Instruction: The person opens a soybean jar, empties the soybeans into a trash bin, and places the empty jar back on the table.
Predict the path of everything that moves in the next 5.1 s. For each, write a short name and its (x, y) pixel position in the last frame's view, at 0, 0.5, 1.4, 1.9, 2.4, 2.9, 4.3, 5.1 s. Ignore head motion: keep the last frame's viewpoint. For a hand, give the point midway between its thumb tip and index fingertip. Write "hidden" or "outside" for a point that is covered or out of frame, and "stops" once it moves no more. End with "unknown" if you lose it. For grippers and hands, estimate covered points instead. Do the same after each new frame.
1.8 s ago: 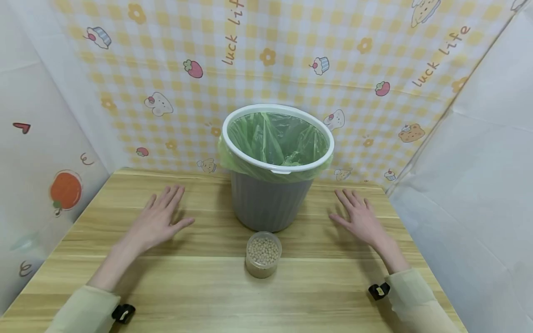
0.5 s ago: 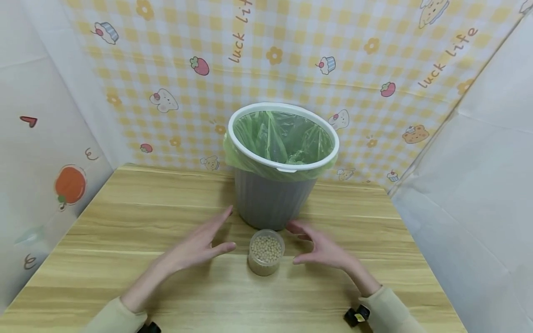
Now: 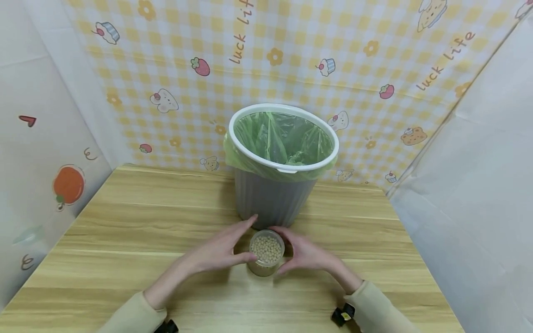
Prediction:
clear plastic soybean jar: (266, 255) (266, 253) (268, 249) (266, 247) (269, 238) (271, 254) (276, 247) (274, 247)
round clear plastic lid: (266, 247) (266, 248) (268, 245) (265, 244) (268, 234) (271, 248) (268, 244) (248, 234)
left hand: (253, 237) (264, 245) (271, 247) (268, 247) (272, 236) (273, 256) (279, 245) (257, 230)
right hand: (269, 252) (263, 255) (266, 253) (264, 250) (267, 240) (269, 253) (268, 252) (275, 251)

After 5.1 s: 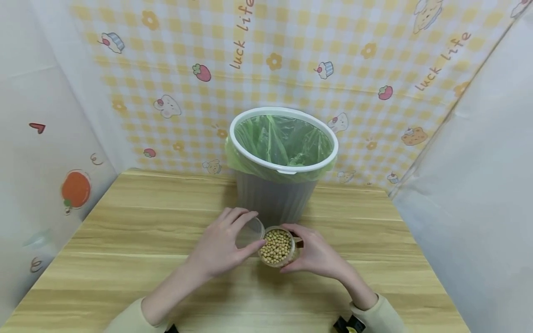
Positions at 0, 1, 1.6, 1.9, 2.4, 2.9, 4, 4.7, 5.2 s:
clear plastic soybean jar: (276, 248) (339, 235) (370, 203) (379, 173) (368, 137) (341, 118) (311, 116) (301, 116) (303, 116)
round clear plastic lid: (249, 234) (268, 273) (268, 276) (268, 276) (257, 278) stops
left hand: (258, 230) (272, 274) (271, 282) (271, 283) (262, 244) (234, 160) (230, 139) stops
right hand: (276, 251) (338, 237) (369, 204) (378, 174) (368, 135) (337, 114) (307, 113) (298, 113) (299, 113)

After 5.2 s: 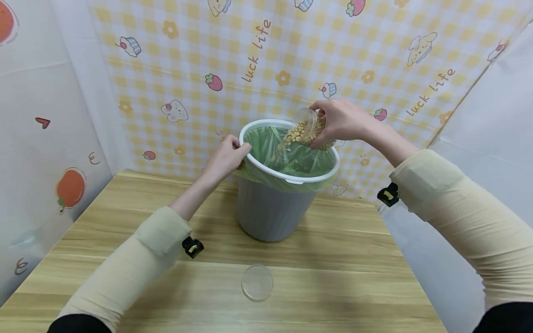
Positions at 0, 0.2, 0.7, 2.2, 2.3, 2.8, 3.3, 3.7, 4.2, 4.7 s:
clear plastic soybean jar: (311, 130) (312, 129) (312, 131) (307, 134) stops
right hand: (308, 127) (308, 127) (308, 129) (306, 133) (306, 134) (306, 136) (307, 138) (308, 134) (306, 125) (302, 126)

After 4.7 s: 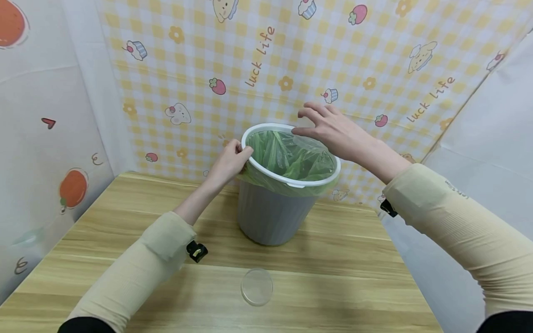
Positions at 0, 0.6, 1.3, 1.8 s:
clear plastic soybean jar: (310, 141) (325, 133) (372, 164) (349, 222)
right hand: (304, 130) (323, 132) (371, 162) (348, 221)

